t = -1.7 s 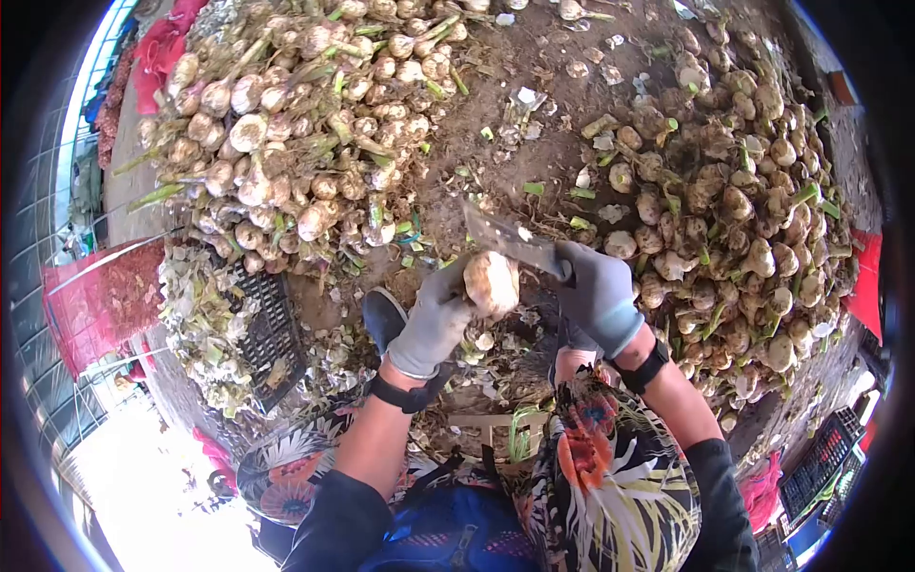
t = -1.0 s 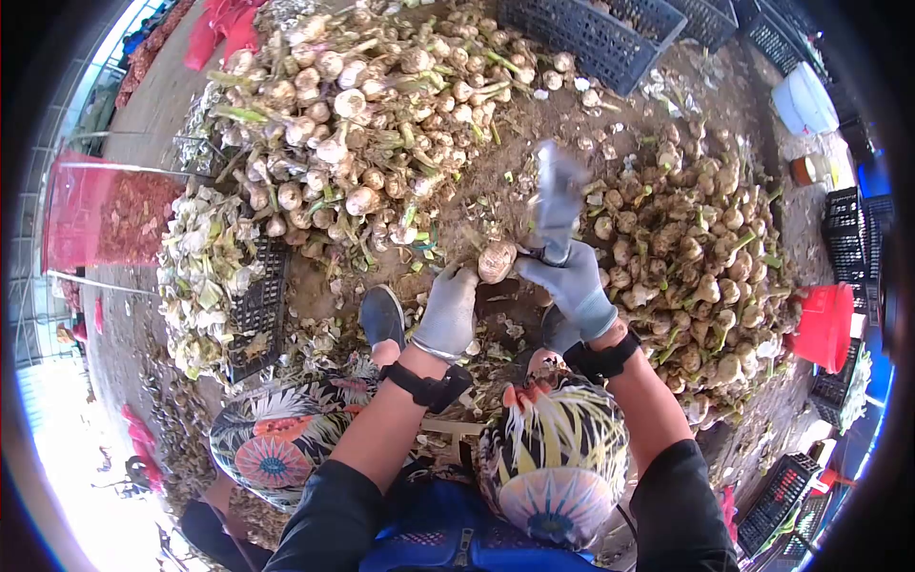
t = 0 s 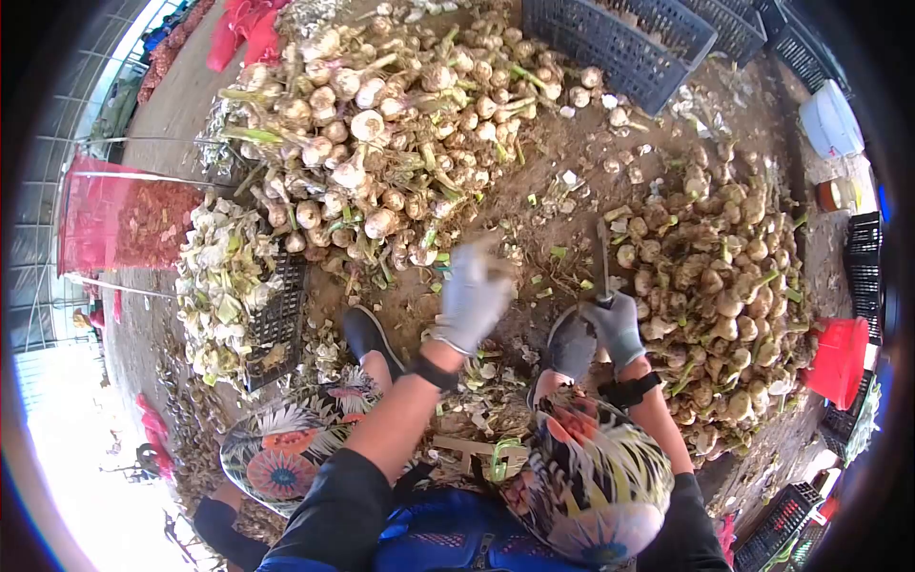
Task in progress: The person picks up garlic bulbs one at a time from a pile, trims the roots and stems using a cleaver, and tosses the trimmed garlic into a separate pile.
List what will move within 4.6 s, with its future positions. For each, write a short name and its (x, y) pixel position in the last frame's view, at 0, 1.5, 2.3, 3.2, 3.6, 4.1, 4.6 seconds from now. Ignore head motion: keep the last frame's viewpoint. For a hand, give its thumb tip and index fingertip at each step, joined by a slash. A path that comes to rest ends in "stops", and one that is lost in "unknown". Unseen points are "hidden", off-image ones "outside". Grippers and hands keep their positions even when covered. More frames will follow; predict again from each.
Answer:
steel cleaver: (603, 260) (572, 219) (498, 281) (550, 260) (570, 252) (556, 222) (590, 227)
dirty garlic bulb with green stem: hidden (517, 248) (512, 263) (570, 260) hidden hidden hidden
small brownish garlic bulb: hidden (450, 234) (450, 234) (450, 234) (446, 242) (520, 251) (489, 253)
left hand: (515, 274)/(498, 244) (531, 265)/(520, 237) (506, 294)/(497, 265) (563, 325)/(579, 313) (458, 257)/(442, 258) (517, 283)/(524, 260) (494, 275)/(498, 272)
right hand: (579, 306)/(580, 303) (540, 262)/(538, 255) (539, 298)/(540, 284) (547, 310)/(545, 313) (557, 292)/(558, 293) (529, 268)/(527, 259) (556, 268)/(554, 266)

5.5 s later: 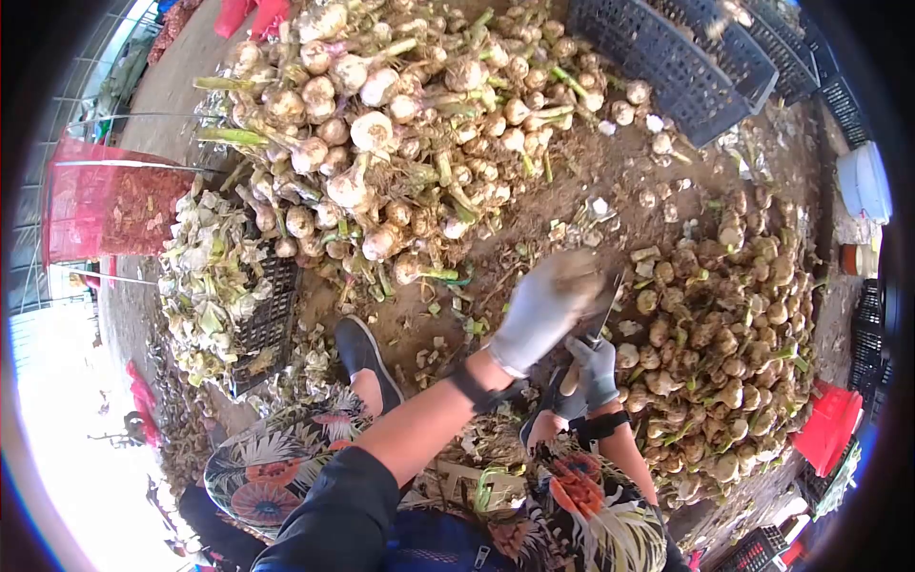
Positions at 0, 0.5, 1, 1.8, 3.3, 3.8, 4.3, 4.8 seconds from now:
steel cleaver: (609, 307) (589, 295) (606, 287) (529, 324) (533, 312) (604, 308) (610, 299) (568, 298)
dirty garlic bulb: hidden (433, 279) (498, 250) (550, 301) (524, 333) hidden hidden hidden
muddy garlic bulb with green stem: hidden hidden hidden hidden hidden hidden (479, 244) (542, 309)
white garlic bulb with pale stem: hidden hidden hidden hidden hidden hidden (540, 178) (560, 212)
left hand: (588, 277)/(582, 269) (447, 283)/(432, 282) (500, 276)/(494, 235) (543, 333)/(541, 305) (509, 371)/(528, 366) (523, 208)/(520, 173) (471, 273)/(483, 252) (546, 340)/(550, 303)
right hand: (567, 341)/(568, 335) (560, 334)/(558, 330) (569, 321)/(564, 318) (574, 348)/(576, 332) (550, 353)/(555, 338) (580, 350)/(581, 348) (578, 336)/(581, 332) (562, 336)/(568, 316)

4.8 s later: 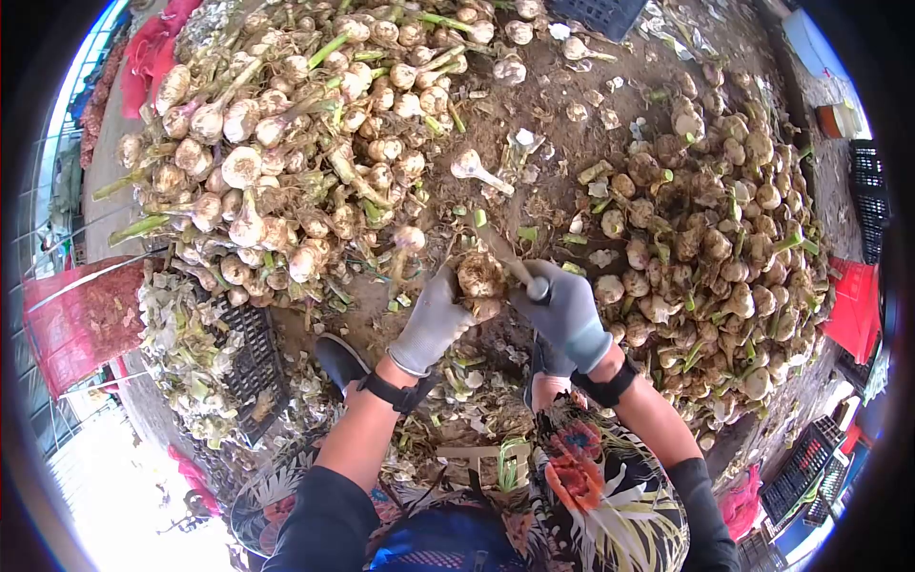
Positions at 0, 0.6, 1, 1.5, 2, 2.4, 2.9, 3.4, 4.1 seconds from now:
steel cleaver: (505, 253) (461, 316) (534, 252) (535, 259) (620, 182) (512, 256) (475, 290) (478, 298) (536, 258)
muddy garlic bulb with green stem: (479, 275) (472, 280) (496, 318) (727, 331) hidden hidden hidden hidden hidden
white garlic bulb with pale stem: (466, 164) (466, 164) (466, 164) (466, 164) (538, 199) (498, 250) (498, 256) (496, 270) (648, 314)
left hand: (492, 307)/(487, 264) (460, 328)/(463, 270) (514, 342)/(507, 304) (677, 342)/(726, 310) (527, 208)/(530, 175) (519, 281)/(510, 240) (503, 297)/(487, 241) (508, 316)/(491, 255) (615, 360)/(647, 352)
right hand: (510, 297)/(512, 272) (518, 321)/(511, 295) (536, 300)/(538, 284) (538, 309)/(537, 300) (573, 226)/(568, 222) (539, 278)/(536, 256) (537, 308)/(536, 292) (538, 303)/(538, 289) (537, 312)/(536, 304)

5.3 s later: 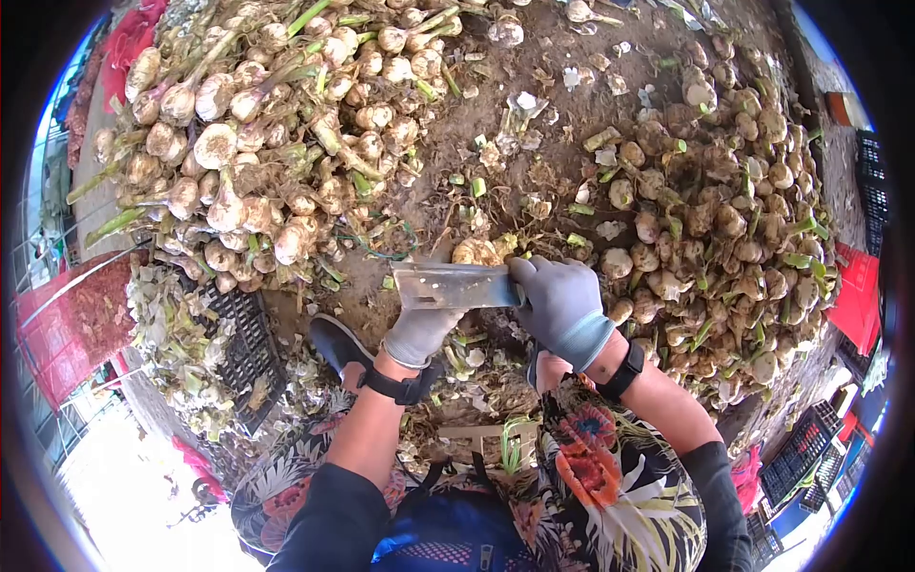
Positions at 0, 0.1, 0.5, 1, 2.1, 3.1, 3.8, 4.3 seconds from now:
steel cleaver: (456, 286) (464, 282) (533, 230) (536, 245) (470, 270) (501, 243) (552, 205) (575, 159)
garlic bulb with thin stem: (476, 255) (479, 253) (495, 280) hidden hidden hidden hidden hidden
tan garlic bulb: hidden hidden hidden hidden (478, 248) (480, 274) hidden hidden
round garlic bulb: hidden hidden hidden hidden hidden hidden (384, 119) (493, 235)
left hand: (475, 295)/(454, 244) (476, 296)/(461, 247) (513, 315)/(509, 266) (632, 358)/(682, 327) (486, 286)/(475, 236) (498, 317)/(510, 313) (405, 142)/(382, 108) (504, 265)/(492, 209)
right hand: (524, 298)/(515, 268) (525, 293)/(517, 268) (542, 275)/(546, 256) (539, 283)/(538, 274) (530, 287)/(530, 274) (528, 281)/(527, 265) (544, 262)/(547, 258) (524, 233)/(514, 215)

